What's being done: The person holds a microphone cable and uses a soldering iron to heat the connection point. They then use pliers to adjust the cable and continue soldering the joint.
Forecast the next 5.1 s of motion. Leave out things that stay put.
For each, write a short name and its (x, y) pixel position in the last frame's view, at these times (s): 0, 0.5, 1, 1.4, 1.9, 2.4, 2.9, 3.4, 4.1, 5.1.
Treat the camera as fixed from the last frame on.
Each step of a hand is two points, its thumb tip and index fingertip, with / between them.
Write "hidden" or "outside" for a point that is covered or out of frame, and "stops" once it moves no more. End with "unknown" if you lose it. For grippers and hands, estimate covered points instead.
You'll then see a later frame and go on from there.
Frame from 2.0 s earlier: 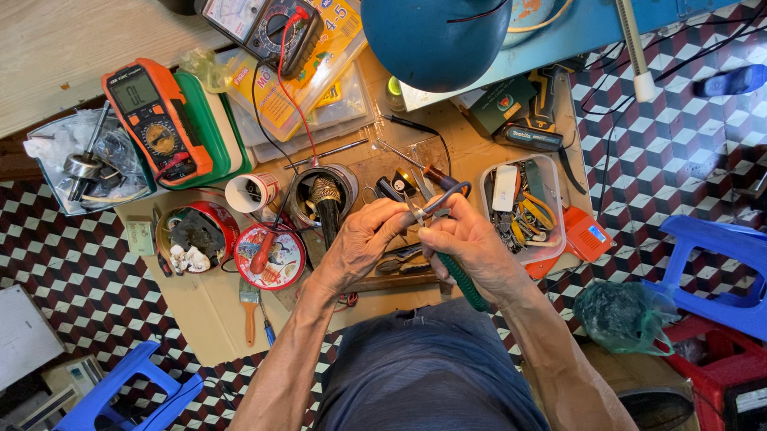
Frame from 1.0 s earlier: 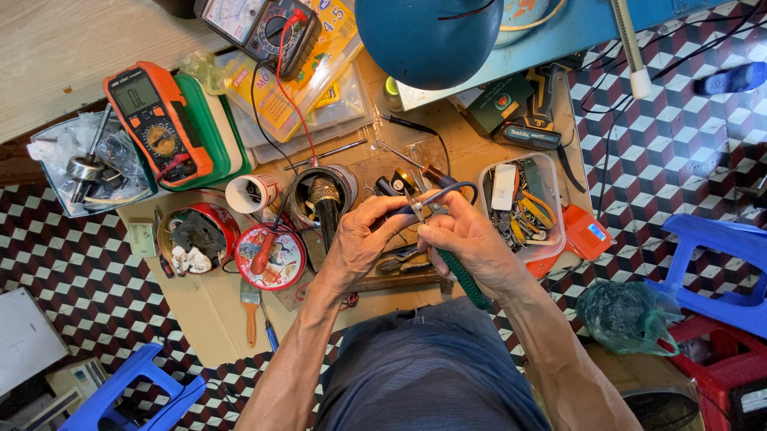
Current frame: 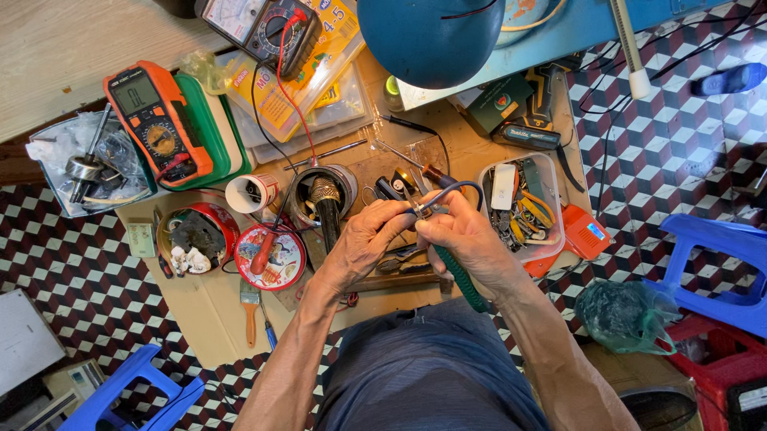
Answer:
dark microphone cable with connector: (441, 194) (443, 199) (424, 186) (426, 188) (438, 191) (437, 195) (434, 194) (445, 196) (440, 200) (435, 201)
green-handled knife: (443, 251) (445, 251) (461, 240) (444, 152) (441, 142) stops
left hand: (407, 221)/(414, 211) (411, 223)/(411, 207) (403, 208)/(397, 198) (406, 213)/(404, 201) (424, 215)/(414, 200) (424, 220)/(418, 209) (421, 220)/(415, 203) (428, 216)/(421, 202) (426, 219)/(419, 209) (426, 227)/(418, 212)
right hand: (426, 224)/(422, 207) (427, 223)/(424, 209) (458, 214)/(439, 205) (456, 174)/(460, 160) (437, 212)/(435, 205) (442, 209)/(437, 208) (441, 205)/(437, 207) (451, 211)/(446, 208) (442, 208)/(438, 209) (435, 217)/(438, 217)

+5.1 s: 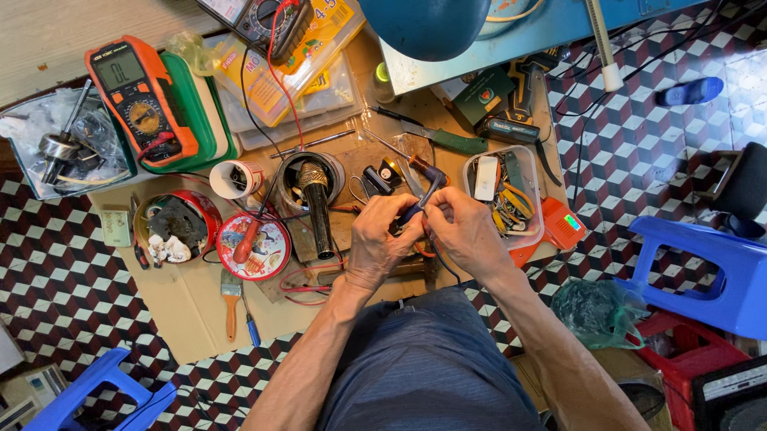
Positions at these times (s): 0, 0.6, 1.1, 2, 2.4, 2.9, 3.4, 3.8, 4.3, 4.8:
dark microphone cable with connector: (429, 193) (413, 171) (416, 167) (431, 151) (434, 148) (433, 148) (437, 156) stops
green-handled knife: (434, 135) (434, 135) (430, 130) (454, 178) (458, 181) (457, 190) (454, 196) (454, 197) (464, 191) (464, 198)
left hand: (421, 217)/(413, 202) (389, 196)/(395, 191) (387, 185)/(399, 182) (415, 155)/(418, 146) (416, 159)/(416, 150) (418, 162)/(415, 150) (419, 162)/(421, 157) (419, 168)/(421, 163) (422, 172)/(422, 160) (414, 167)/(421, 164)
right hand: (429, 208)/(430, 210) (472, 176)/(470, 168) (446, 152)/(438, 136) (443, 168)/(434, 139) (441, 176)/(435, 142) (441, 177)/(431, 152) (438, 179)/(430, 159) (438, 180)/(428, 162) (460, 177)/(444, 153) (458, 183)/(443, 161)

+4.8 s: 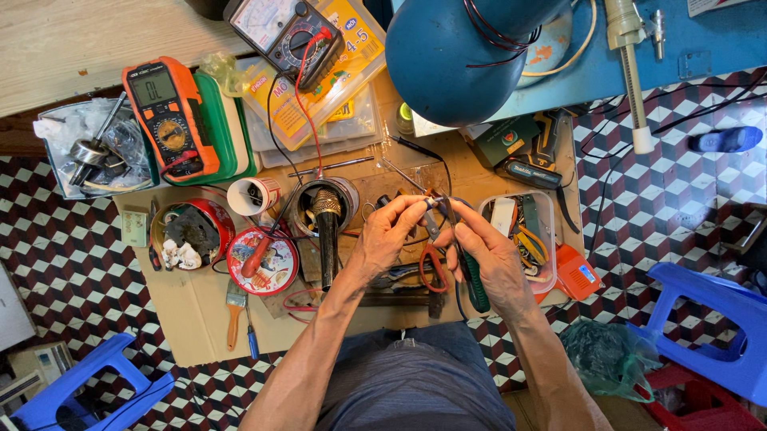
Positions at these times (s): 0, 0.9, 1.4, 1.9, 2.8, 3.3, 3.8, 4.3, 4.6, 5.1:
dark microphone cable with connector: (443, 201) (440, 206) (443, 213) (441, 215) (441, 222) (440, 221) (445, 227) (448, 216) (447, 212) (443, 208)
green-handled knife: (464, 254) (451, 250) (452, 250) (450, 249) (452, 253) (453, 253) (455, 256) (451, 256) (454, 266) (451, 266)
left hand: (421, 207)/(429, 202) (413, 204)/(412, 230) (418, 207)/(420, 235) (416, 219)/(423, 223) (420, 227)/(425, 224) (422, 228)/(428, 219) (427, 237)/(425, 225) (426, 235)/(426, 217) (425, 234)/(420, 216) (421, 227)/(413, 213)
right hand: (462, 229)/(451, 202) (447, 241)/(447, 197) (444, 239)/(439, 206) (441, 239)/(436, 207) (443, 243)/(435, 213) (444, 243)/(436, 212) (445, 242)/(435, 219) (437, 243)/(458, 222) (439, 242)/(436, 217) (437, 244)/(437, 213)

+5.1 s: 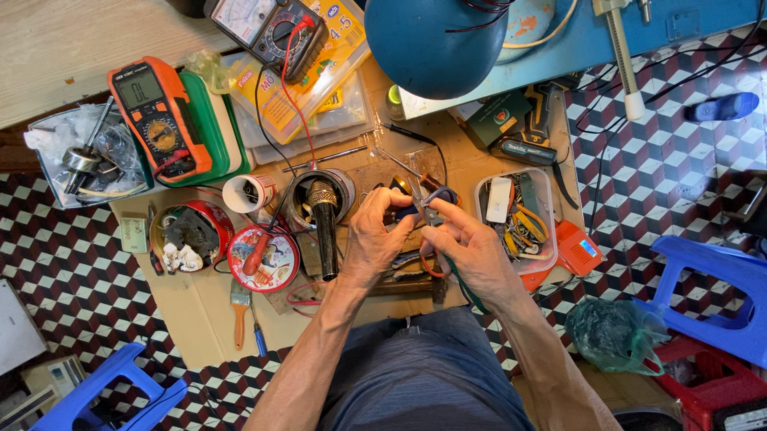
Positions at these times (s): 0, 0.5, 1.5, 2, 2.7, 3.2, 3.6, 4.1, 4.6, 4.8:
green-handled knife: (447, 253) (447, 254) (447, 248) (448, 250) (445, 250) (445, 247) (447, 248) (448, 251) (454, 255) (487, 241)
left hand: (415, 216)/(406, 202) (417, 220)/(406, 206) (409, 223)/(407, 210) (404, 219)/(410, 210) (410, 221)/(411, 212) (405, 216)/(413, 210) (404, 216)/(413, 215) (402, 212)/(405, 234) (393, 209)/(414, 225) (402, 215)/(410, 210)
right hand: (431, 232)/(430, 200) (431, 230)/(426, 205) (431, 232)/(422, 212) (432, 236)/(421, 214) (426, 232)/(420, 218) (427, 230)/(424, 218) (428, 232)/(424, 215) (429, 232)/(425, 216) (437, 240)/(430, 224) (471, 210)/(463, 214)

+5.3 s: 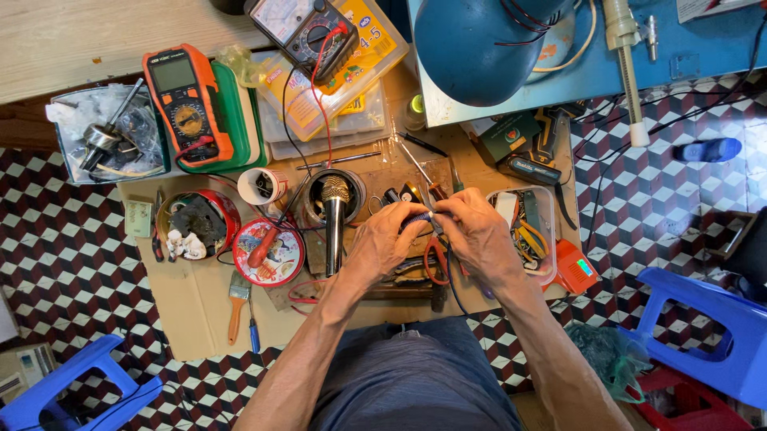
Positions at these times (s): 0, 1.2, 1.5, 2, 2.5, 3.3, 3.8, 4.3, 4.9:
dark microphone cable with connector: (440, 219) (453, 202) (454, 201) (456, 201) (459, 202) (459, 204) (459, 208) (453, 216) (451, 213)
left hand: (425, 222)/(425, 209) (436, 219)/(434, 206) (435, 217)/(437, 206) (439, 212)/(435, 203) (443, 219)/(438, 204) (444, 224)/(442, 211) (440, 219)/(437, 215) (430, 227)/(432, 225) (429, 220)/(429, 219)
right hand: (436, 220)/(435, 205) (444, 210)/(440, 207) (452, 212)/(444, 208) (457, 209)/(446, 210) (455, 215)/(448, 215) (456, 216)/(451, 219) (448, 222)/(446, 226) (441, 228)/(441, 234) (441, 228)/(438, 232)

